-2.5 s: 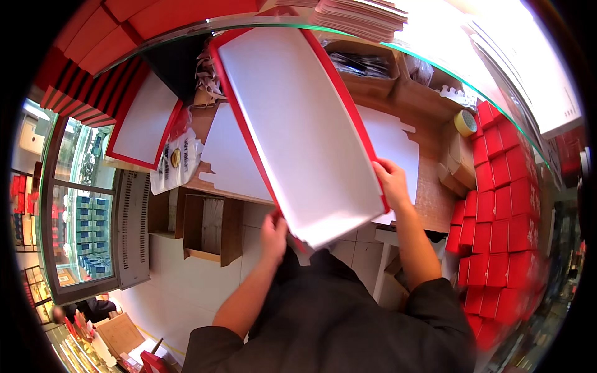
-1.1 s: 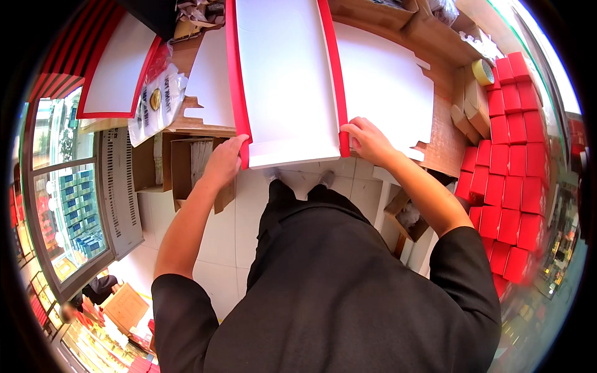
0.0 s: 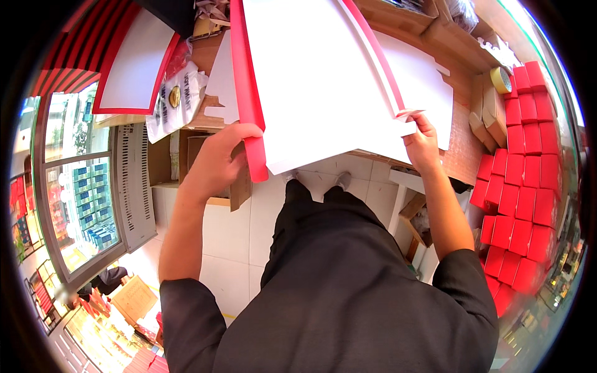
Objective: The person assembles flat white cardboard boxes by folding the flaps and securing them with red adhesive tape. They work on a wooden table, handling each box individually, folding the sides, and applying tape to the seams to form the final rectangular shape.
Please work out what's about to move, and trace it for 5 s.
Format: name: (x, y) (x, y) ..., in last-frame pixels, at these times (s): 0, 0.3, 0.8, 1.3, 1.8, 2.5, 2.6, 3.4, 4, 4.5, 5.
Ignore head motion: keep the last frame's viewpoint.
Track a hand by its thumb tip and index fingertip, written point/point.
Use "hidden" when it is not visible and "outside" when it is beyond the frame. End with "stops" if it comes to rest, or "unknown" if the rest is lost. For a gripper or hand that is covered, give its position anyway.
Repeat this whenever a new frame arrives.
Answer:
red-rimmed white cardboard box tray: (315, 70) (299, 42) (299, 58) (307, 66) (311, 69) (311, 67) (310, 62) (308, 51) (322, 46) stops
left hand: (248, 150)/(257, 132) (233, 132)/(242, 122) (246, 144)/(253, 137) (263, 149)/(268, 139) (280, 138)/(277, 141) (279, 137)/(280, 140) (277, 136)/(282, 134) (285, 139)/(280, 138) (319, 136)/(321, 134) (303, 133)/(309, 130) (316, 142)/(312, 135)
right hand: (407, 118)/(399, 117) (403, 115)/(394, 113) (369, 130)/(363, 123) (362, 141)/(359, 131) (362, 133)/(355, 131) (363, 134)/(356, 134) (360, 132)/(355, 132) (351, 130)/(352, 128) (344, 136)/(337, 131) stops

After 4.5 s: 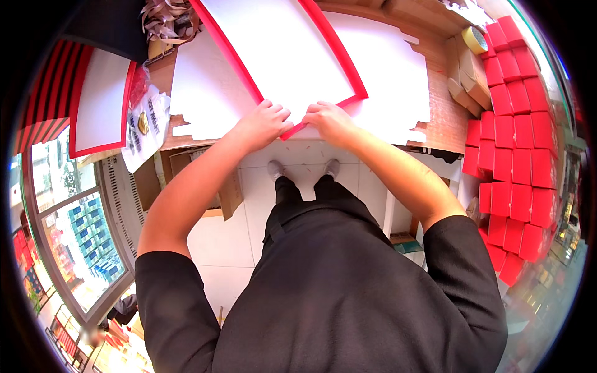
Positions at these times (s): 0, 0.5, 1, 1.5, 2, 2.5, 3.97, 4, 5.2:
red-rimmed white cardboard box tray: (278, 45) (275, 42) (245, 46) (247, 55) (241, 33) (257, 41) (105, 90) (108, 90) (98, 99)
flat white cardboard box blank with red flaps: (378, 73) (378, 73) (378, 73) (378, 73) (378, 73) (378, 73) (378, 73) (378, 73) (300, 70)
left hand: (274, 132)/(279, 128) (289, 140)/(283, 133) (265, 129)/(263, 128) (269, 127)/(273, 123) (279, 131)/(275, 123) (220, 94)/(216, 95) (72, 148)/(66, 149) (75, 146)/(65, 150) (252, 136)/(253, 125)
right hand: (312, 125)/(307, 124) (313, 126)/(307, 124) (302, 127)/(295, 124) (317, 120)/(304, 112) (288, 126)/(296, 115) (306, 70)/(306, 71) (229, 133)/(230, 134) (244, 131)/(243, 131) (345, 138)/(342, 128)

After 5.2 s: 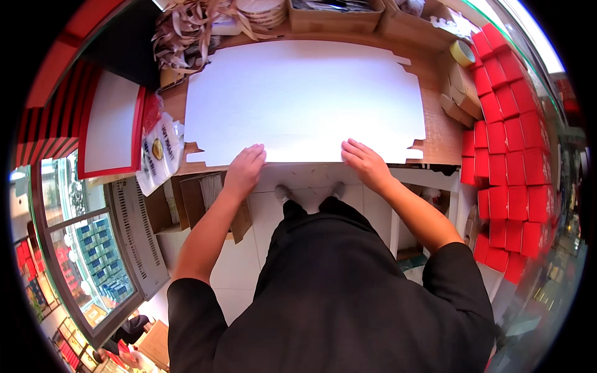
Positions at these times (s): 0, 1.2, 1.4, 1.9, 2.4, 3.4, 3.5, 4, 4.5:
flat white cardboard box blank with red flaps: (304, 101) (314, 91) (320, 89) (294, 83) (264, 83) (274, 84) (280, 84) (326, 81) (345, 77)
left hand: (263, 163)/(263, 153) (288, 140)/(284, 140) (241, 136)/(235, 141) (233, 152)/(235, 143) (235, 146)/(233, 144) (246, 135)/(240, 135) (247, 134)/(240, 134) (279, 131)/(271, 133) (276, 131)/(268, 126)
right hand: (348, 161)/(345, 152) (309, 134)/(318, 139) (379, 131)/(383, 138) (390, 132)/(394, 138) (252, 147)/(253, 141) (293, 139)/(297, 136) (305, 137)/(309, 135) (358, 134)/(366, 136) (377, 132)/(387, 126)

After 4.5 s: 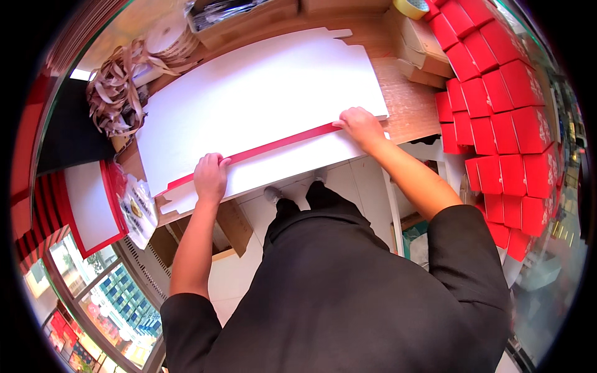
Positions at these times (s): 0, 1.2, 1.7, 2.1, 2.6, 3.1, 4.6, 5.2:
flat white cardboard box blank with red flaps: (258, 98) (250, 101) (257, 101) (259, 100) (269, 98) (265, 95) (236, 98) (214, 117)
left hand: (228, 159)/(220, 157) (189, 168)/(175, 153) (185, 169)/(172, 154) unknown
right hand: (334, 125)/(343, 114) (332, 137)/(331, 119) (337, 127)/(344, 122) (344, 113)/(356, 98) (301, 125)/(316, 132) (348, 106)/(351, 114) (413, 102)/(407, 102) (301, 158)/(303, 164)

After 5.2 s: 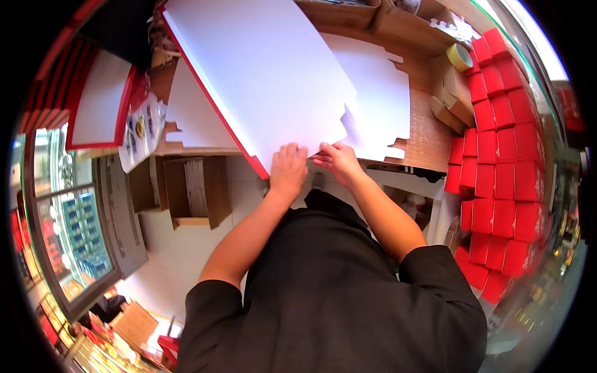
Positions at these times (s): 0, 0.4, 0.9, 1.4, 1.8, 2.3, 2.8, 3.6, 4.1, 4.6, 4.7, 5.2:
flat white cardboard box blank with red flaps: (261, 75) (261, 83) (256, 72) (257, 74) (253, 72) (251, 66) (251, 65) (243, 57) (282, 68) (299, 104) (302, 99) (292, 89)
left hand: (305, 168)/(304, 152) (289, 167)/(284, 153) (265, 152)/(265, 146) (270, 155)/(270, 150) (272, 149)/(269, 146) (270, 130)/(260, 131) (268, 128)/(264, 137) (293, 136)/(283, 122) (237, 185)/(238, 183) (178, 122)/(185, 103) (200, 131)/(207, 110) (233, 145)/(237, 131)
right hand: (322, 144)/(320, 151) (322, 152)/(317, 138) (308, 127)/(307, 123) (305, 135)/(304, 127) (299, 132)/(299, 128) (289, 114)/(296, 101) (296, 107)/(307, 110) (298, 27)/(299, 30) (372, 80)/(361, 81) (303, 156)/(304, 158) (299, 149)/(300, 152) (313, 153)/(314, 139)

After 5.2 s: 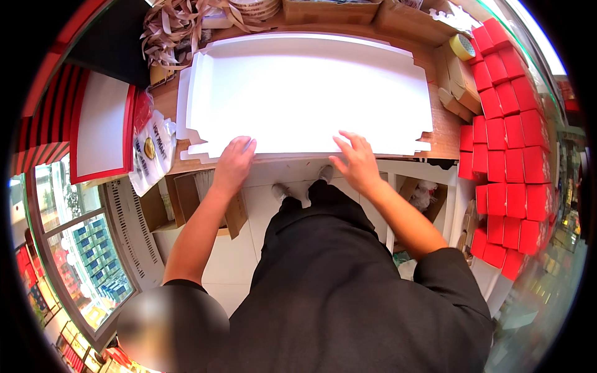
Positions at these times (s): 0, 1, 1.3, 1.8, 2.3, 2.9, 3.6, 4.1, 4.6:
flat white cardboard box blank with red flaps: (308, 93) (321, 89) (319, 85) (314, 83) (307, 85) (295, 81) (306, 81) (320, 81) (335, 81)
left hand: (252, 155)/(255, 141) (250, 130)/(243, 129) (278, 135)/(276, 131) (241, 130)/(234, 137) (233, 142)/(229, 135) (240, 139)/(236, 135) (264, 124)/(252, 128) (306, 124)/(296, 124) (346, 119)/(334, 119)
right hand: (336, 155)/(336, 142) (372, 131)/(380, 125) (358, 124)/(365, 114) (385, 120)/(389, 124) (400, 119)/(404, 125) (267, 135)/(264, 131) (316, 128)/(322, 126) (360, 125)/(368, 125) (390, 123)/(398, 124)

